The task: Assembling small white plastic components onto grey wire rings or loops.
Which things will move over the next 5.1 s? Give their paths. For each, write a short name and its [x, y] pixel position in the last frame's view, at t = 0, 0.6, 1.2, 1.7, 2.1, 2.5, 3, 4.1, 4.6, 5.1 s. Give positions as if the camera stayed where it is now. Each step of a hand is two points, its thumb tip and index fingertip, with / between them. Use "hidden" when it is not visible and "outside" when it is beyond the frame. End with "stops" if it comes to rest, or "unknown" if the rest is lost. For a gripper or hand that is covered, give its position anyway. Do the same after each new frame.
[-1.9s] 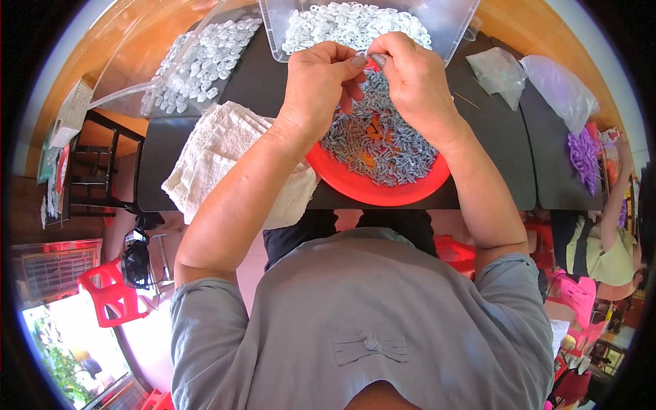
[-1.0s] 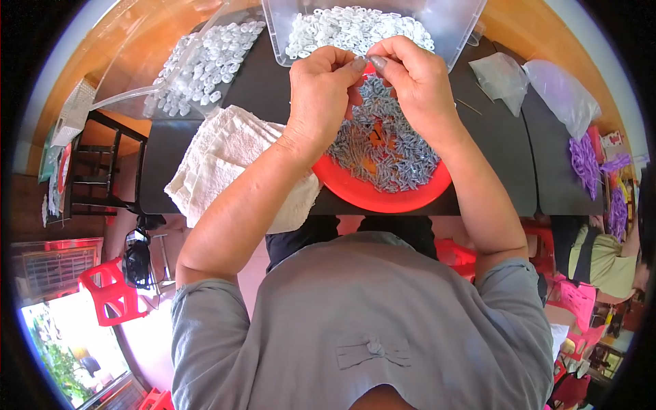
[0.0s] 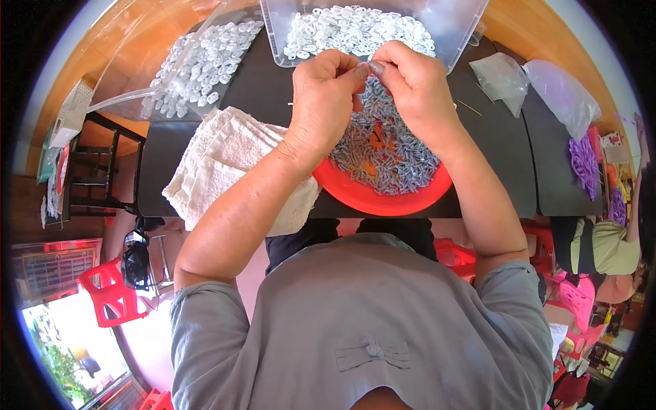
small white plastic housing: [364, 63] [360, 58] [362, 59] [338, 55] [345, 61] [360, 70] [354, 59] hidden hidden [371, 58]
small white plastic cover: hidden hidden hidden hidden hidden hidden [375, 16] hidden hidden [396, 55]
left hand: [365, 68]/[364, 78] [362, 64]/[360, 71] [365, 61]/[363, 71] [337, 54]/[340, 63] [346, 62]/[346, 68] [361, 72]/[361, 82] [356, 60]/[357, 69] [353, 51]/[360, 53] [348, 53]/[353, 52] [364, 60]/[370, 65]
right hand: [378, 63]/[378, 62] [393, 59]/[384, 50] [374, 67]/[371, 58] [397, 43]/[400, 39] [356, 37]/[347, 29] [332, 30]/[325, 28] [375, 18]/[371, 25] [354, 101]/[344, 92] [353, 101]/[353, 93] [404, 57]/[395, 50]

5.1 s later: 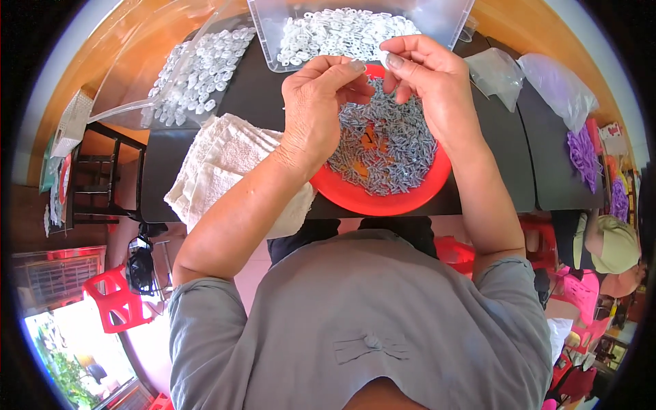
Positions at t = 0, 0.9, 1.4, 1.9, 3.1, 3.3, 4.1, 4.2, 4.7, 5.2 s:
small white plastic housing: [360, 61] [365, 68] [363, 65] [365, 65] [378, 81] [375, 79] hidden hidden hidden hidden
small white plastic cover: [384, 57] [375, 65] [380, 56] [369, 59] [378, 77] [375, 77] hidden hidden hidden hidden
left hand: [353, 64]/[359, 68] [362, 70]/[367, 77] [361, 66]/[364, 74] [364, 67]/[367, 75] [387, 89]/[379, 70] [386, 86]/[376, 69] [298, 34]/[284, 25] [315, 66]/[302, 53] [318, 97]/[308, 86] [309, 81]/[303, 78]
right hand: [392, 59]/[384, 52] [387, 65]/[383, 58] [387, 57]/[377, 46] [382, 59]/[371, 52] [386, 70]/[382, 87] [389, 68]/[380, 86] [398, 80]/[396, 74] [398, 78]/[397, 73] [332, 57]/[330, 52] [334, 50]/[330, 47]

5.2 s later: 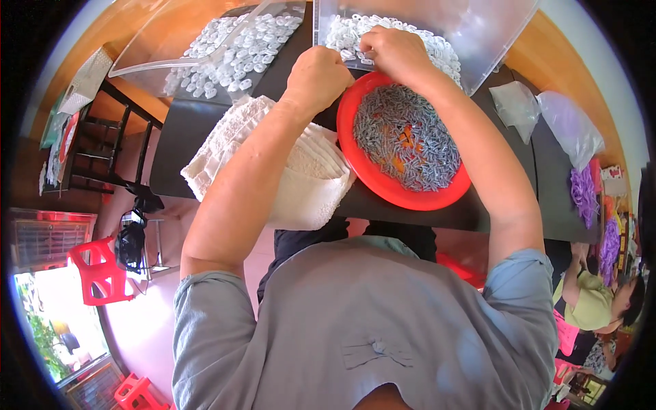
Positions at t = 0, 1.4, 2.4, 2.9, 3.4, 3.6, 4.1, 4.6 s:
small white plastic housing: hidden [393, 57] hidden hidden [383, 67] [386, 69] [407, 80] [410, 80]
left hand: [348, 80]/[342, 76] [388, 60]/[390, 76] [383, 67]/[390, 75] [369, 69]/[379, 73] [371, 62]/[376, 72] [374, 65]/[376, 73] [406, 82]/[403, 91] [407, 82]/[406, 92]
right hand: [374, 56]/[371, 52] [403, 66]/[399, 62] [408, 88]/[407, 87] [398, 111]/[397, 102] [387, 132]/[390, 125] [393, 124]/[396, 119] [421, 89]/[419, 83] [427, 83]/[418, 76]

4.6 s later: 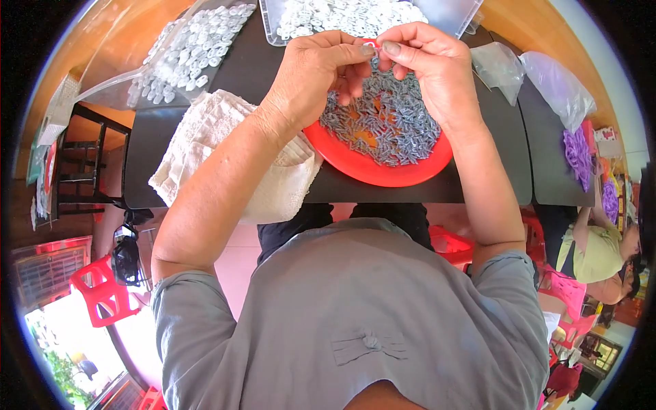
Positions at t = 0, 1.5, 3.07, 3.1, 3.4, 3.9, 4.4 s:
left hand: [366, 48]/[368, 60] [375, 53]/[374, 62] [399, 53]/[396, 55] [398, 54]/[395, 56] [390, 53]/[388, 54] [365, 53]/[368, 55] [370, 46]/[370, 58]
right hand: [389, 46]/[379, 41] [398, 42]/[393, 33] [423, 37]/[415, 30] [423, 36]/[414, 29] [413, 40]/[408, 35] [395, 38]/[390, 29] [393, 44]/[385, 40]

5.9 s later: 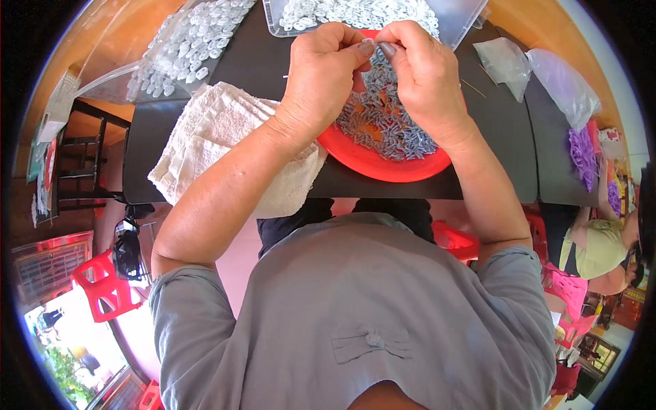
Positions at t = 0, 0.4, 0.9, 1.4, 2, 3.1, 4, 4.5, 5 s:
small white plastic housing: [368, 42] [363, 44] [365, 40] [370, 43] [365, 44] [366, 54] [375, 61] stops
left hand: [370, 44]/[370, 51] [363, 45]/[363, 52] [367, 44]/[365, 50] [370, 48]/[367, 56] [365, 50]/[363, 60] [362, 59]/[363, 69] [372, 63]/[373, 71] [373, 60]/[374, 69] [372, 57]/[372, 65]
right hand: [392, 44]/[386, 36] [386, 47]/[378, 39] [398, 45]/[387, 34] [401, 50]/[389, 40] [382, 53]/[375, 47] outside outside outside outside

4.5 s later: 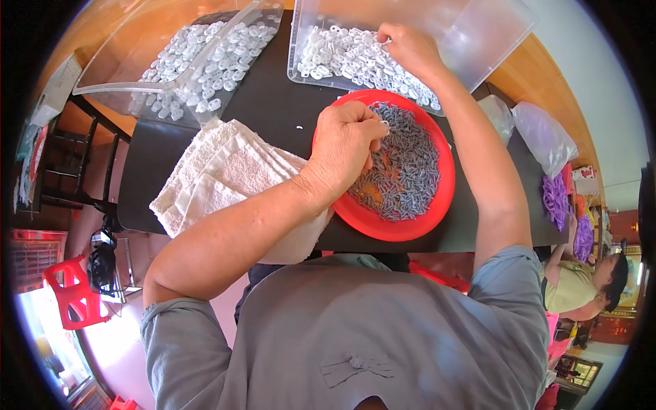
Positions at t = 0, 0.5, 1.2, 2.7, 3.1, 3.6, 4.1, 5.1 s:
small white plastic housing: [385, 124] [385, 121] [376, 57] [404, 89] [405, 91] [403, 91] [404, 92] [422, 103]
small white plastic cover: hidden hidden hidden [419, 86] [417, 88] [415, 87] [409, 88] [422, 100]
left hand: [385, 125]/[383, 133] [384, 123]/[382, 129] [367, 50]/[383, 59] [402, 91]/[398, 95] [400, 93]/[399, 97] [400, 94]/[398, 98] [401, 95]/[398, 100] [423, 114]/[420, 92]
right hand: [385, 46]/[383, 42] [390, 52]/[388, 48] [377, 113]/[369, 101] [431, 90]/[420, 79] [427, 94]/[419, 82] [426, 92]/[420, 80] [423, 94]/[412, 81] [437, 103]/[422, 112]

